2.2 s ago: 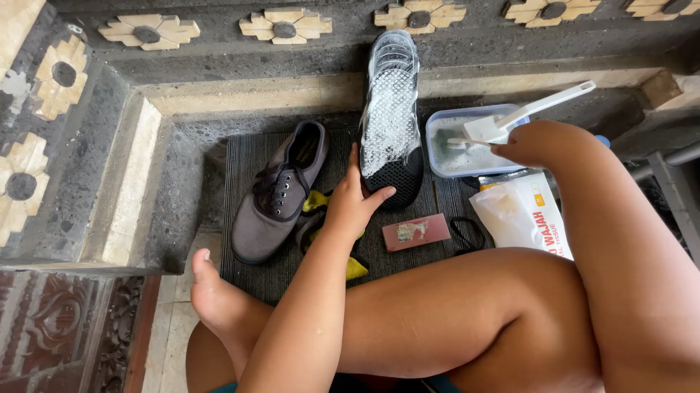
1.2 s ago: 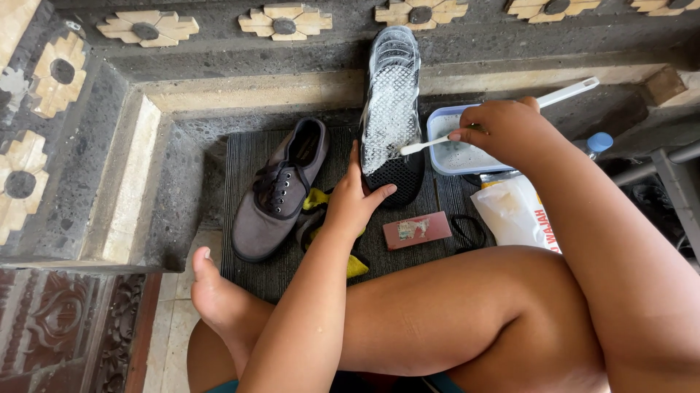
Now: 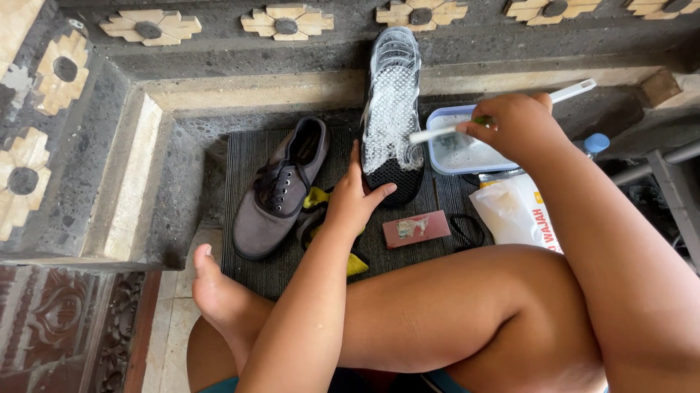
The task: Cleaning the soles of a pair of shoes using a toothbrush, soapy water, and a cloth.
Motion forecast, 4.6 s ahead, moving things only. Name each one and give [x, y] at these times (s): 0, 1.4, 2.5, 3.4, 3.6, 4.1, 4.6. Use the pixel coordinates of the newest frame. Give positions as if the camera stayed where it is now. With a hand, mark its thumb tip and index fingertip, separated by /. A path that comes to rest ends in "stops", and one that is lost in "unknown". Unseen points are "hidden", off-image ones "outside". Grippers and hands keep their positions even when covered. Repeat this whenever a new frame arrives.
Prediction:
white and green toothbrush: [457, 129] [449, 135] [415, 145] [410, 168] [414, 155] [407, 159] [409, 171]
left hand: [395, 184]/[351, 143] [395, 185]/[351, 144] [393, 185]/[349, 143] [393, 203]/[351, 141] stops
right hand: [464, 126]/[477, 124] [452, 130]/[463, 127] [418, 145]/[428, 143] [411, 166]/[417, 161] [420, 155]/[428, 149] [412, 160]/[412, 152] [411, 170]/[419, 166]

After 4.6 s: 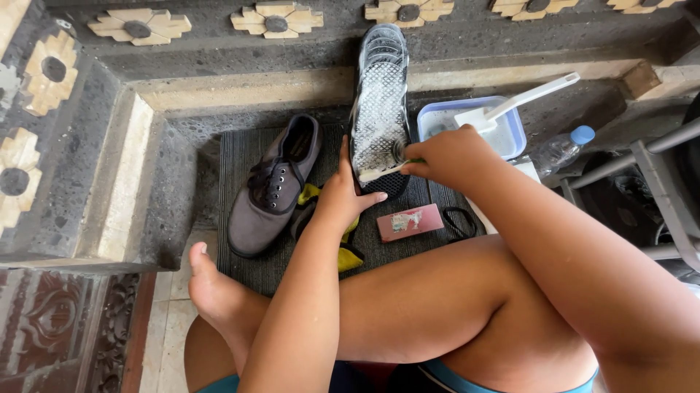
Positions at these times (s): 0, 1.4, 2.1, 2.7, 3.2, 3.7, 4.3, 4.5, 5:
white and green toothbrush: [402, 166] [414, 160] [417, 148] [427, 164] [471, 133] [472, 137] stops
right hand: [405, 165]/[413, 161] [419, 158]/[425, 154] [422, 151]/[424, 145] [432, 165]/[432, 161] [476, 136]/[490, 142] [477, 140]/[493, 145] [476, 140]/[489, 139] [469, 146]/[486, 143] [473, 134]/[488, 145]

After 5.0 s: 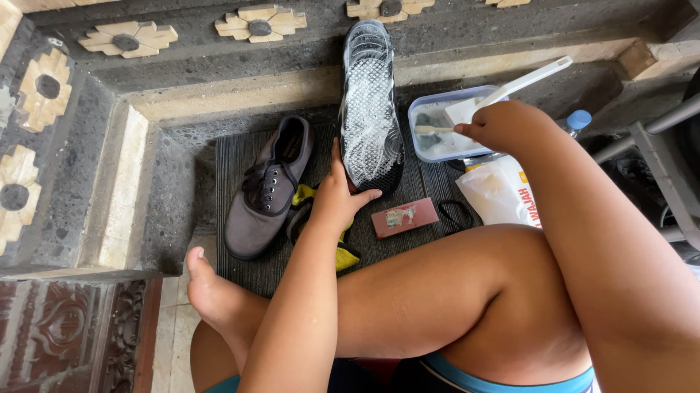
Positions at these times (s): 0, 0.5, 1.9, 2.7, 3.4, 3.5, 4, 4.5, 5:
white and green toothbrush: [457, 130] [474, 112] [421, 144] [414, 148] [423, 136] [417, 140] [416, 135] [393, 141] [430, 129]
right hand: [462, 126]/[478, 136] [483, 102]/[498, 109] [423, 144]/[439, 130] [415, 149]/[431, 137] [429, 138]/[448, 129] [415, 146]/[445, 137] [416, 136]/[440, 127] [391, 143]/[413, 133] [430, 126]/[440, 127]

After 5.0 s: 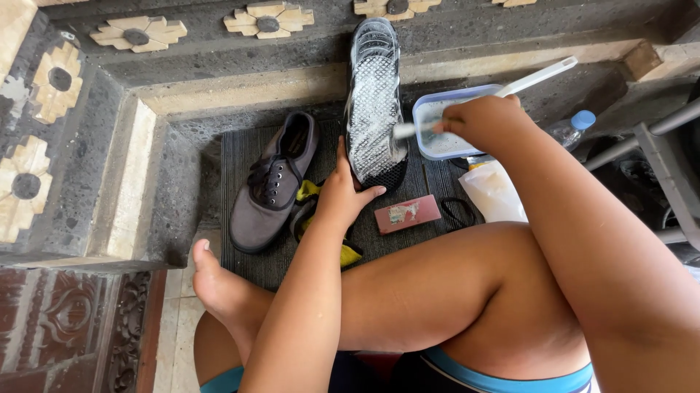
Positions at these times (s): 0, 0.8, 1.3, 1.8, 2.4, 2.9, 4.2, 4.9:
white and green toothbrush: [435, 127] [438, 126] [427, 142] [424, 142] [428, 154] [402, 163] [441, 139] [420, 156]
right hand: [436, 123]/[445, 125] [436, 132]/[451, 139] [423, 143]/[438, 148] [418, 145]/[433, 146] [425, 148]/[442, 145] [398, 160]/[414, 154] [440, 137]/[461, 130] [416, 161]/[426, 155]

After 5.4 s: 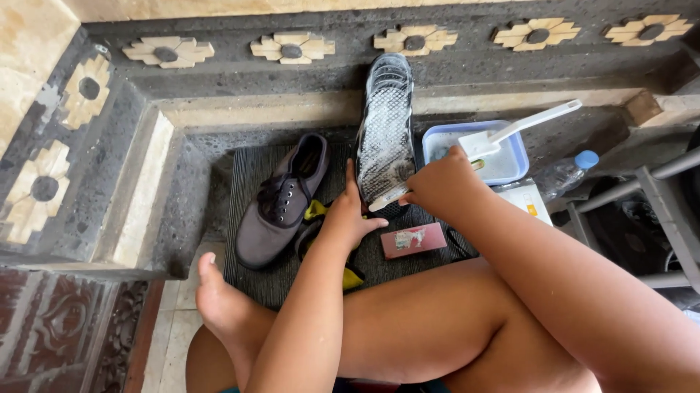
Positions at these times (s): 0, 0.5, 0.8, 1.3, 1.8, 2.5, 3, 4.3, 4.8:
white and green toothbrush: [411, 188] [409, 195] [407, 197] [414, 193] [426, 187] [452, 171] [472, 163] [474, 153] [478, 150]
right hand: [405, 196]/[418, 193] [397, 201]/[422, 203] [400, 203]/[422, 205] [408, 194]/[420, 192] [425, 188]/[437, 185] [455, 172]/[467, 166] [470, 163]/[487, 164] [472, 155]/[484, 157] [475, 152]/[489, 155]

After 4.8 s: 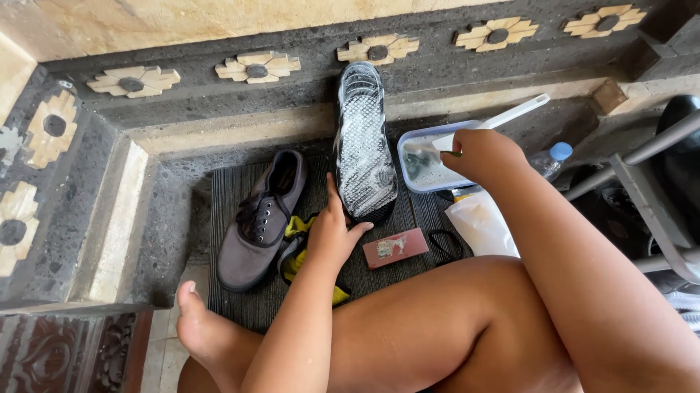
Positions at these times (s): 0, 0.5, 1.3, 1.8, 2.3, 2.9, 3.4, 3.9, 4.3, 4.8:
white and green toothbrush: [451, 153] [452, 137] [445, 164] [445, 162] [461, 156] [411, 188] [399, 211] [400, 204] [391, 198] [407, 207]
right hand: [448, 155]/[462, 157] [452, 143]/[467, 149] [450, 165]/[460, 166] [450, 164]/[463, 163] [477, 162]/[476, 154] [414, 187]/[418, 188] [404, 210]/[403, 207] [405, 202]/[402, 197] [394, 198]/[395, 196] [412, 207]/[410, 201]

